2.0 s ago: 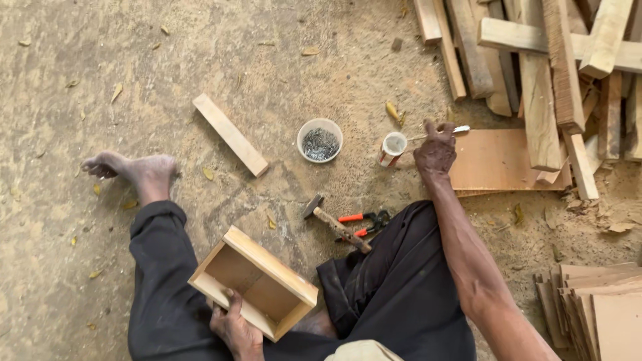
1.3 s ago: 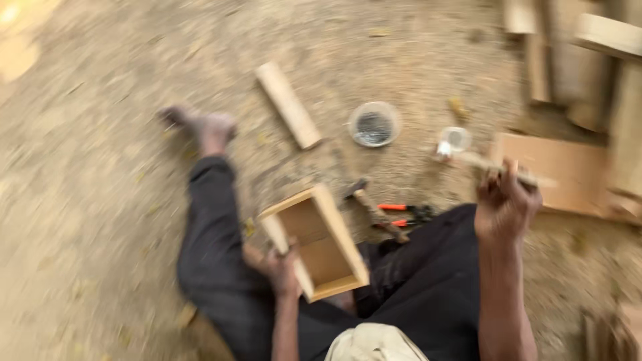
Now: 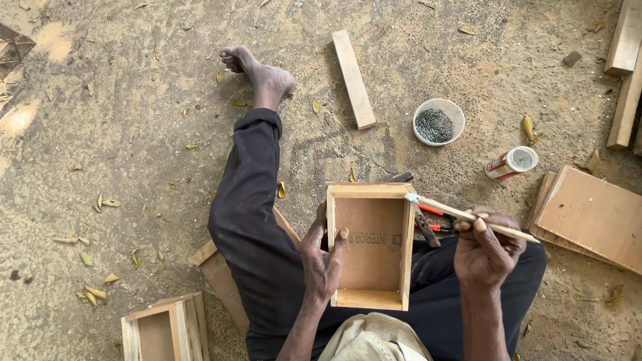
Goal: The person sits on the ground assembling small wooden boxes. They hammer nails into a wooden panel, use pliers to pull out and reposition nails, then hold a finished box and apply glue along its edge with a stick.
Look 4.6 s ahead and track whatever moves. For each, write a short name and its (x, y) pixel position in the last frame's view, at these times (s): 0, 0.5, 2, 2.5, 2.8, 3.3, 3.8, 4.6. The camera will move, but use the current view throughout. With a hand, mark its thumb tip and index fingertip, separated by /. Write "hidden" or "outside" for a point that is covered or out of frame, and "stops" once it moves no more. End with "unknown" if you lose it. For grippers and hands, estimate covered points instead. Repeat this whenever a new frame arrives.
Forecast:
thin wooden glue stick: (472, 219) (467, 225) (454, 224) (453, 238) (436, 244) (417, 246) (444, 244) (450, 250)
left hand: (346, 229)/(327, 201) (345, 231)/(326, 203) (339, 226)/(341, 221) (339, 228)/(339, 221) (341, 227)/(323, 203) (340, 231)/(320, 206) (343, 233)/(326, 207) (346, 234)/(337, 214)
right hand: (482, 225)/(485, 219) (477, 238)/(478, 235) (471, 240)/(476, 233) (459, 244)/(460, 244) (439, 245)/(434, 247) (425, 264)/(415, 260) (444, 248)/(448, 251) (449, 257)/(456, 258)

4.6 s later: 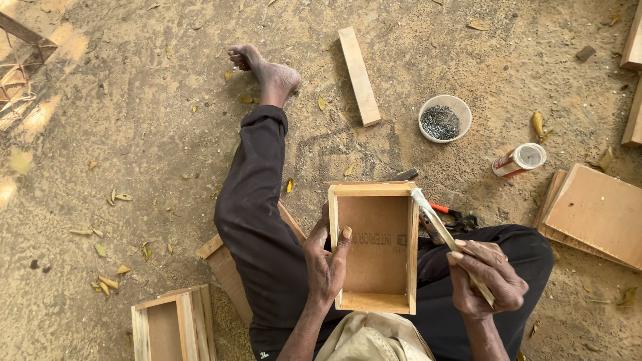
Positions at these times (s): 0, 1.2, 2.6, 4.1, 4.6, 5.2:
small open wooden box: (373, 247) (374, 245) (376, 240) (159, 328) (171, 335) (167, 345)
thin wooden glue stick: (453, 248) (459, 245) (490, 250) hidden hidden (483, 202)
left hand: (349, 229)/(341, 210) (348, 226)/(345, 210) (348, 238)/(327, 210) (127, 325)/(135, 331) (147, 330)/(139, 324) (127, 323)/(112, 310)
right hand: (453, 254)/(459, 255) (460, 252)/(466, 251) (513, 270)/(522, 261) unknown

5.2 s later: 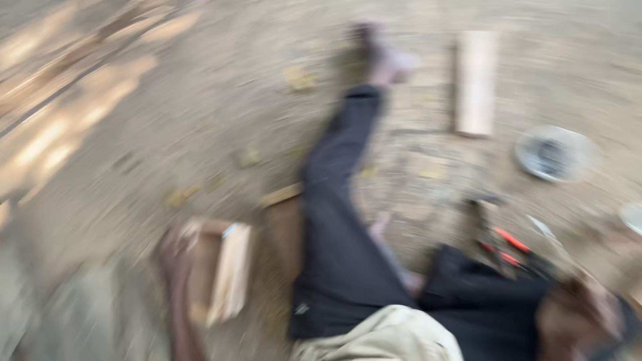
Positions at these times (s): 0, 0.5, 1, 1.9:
thin wooden glue stick: (564, 257) outside outside outside
left hand: (185, 237)/(176, 221) (382, 199)/(383, 185) (410, 236)/(410, 222) (420, 244)/(422, 230)
right hand: (593, 284)/(584, 272) outside outside (628, 317)/(634, 311)

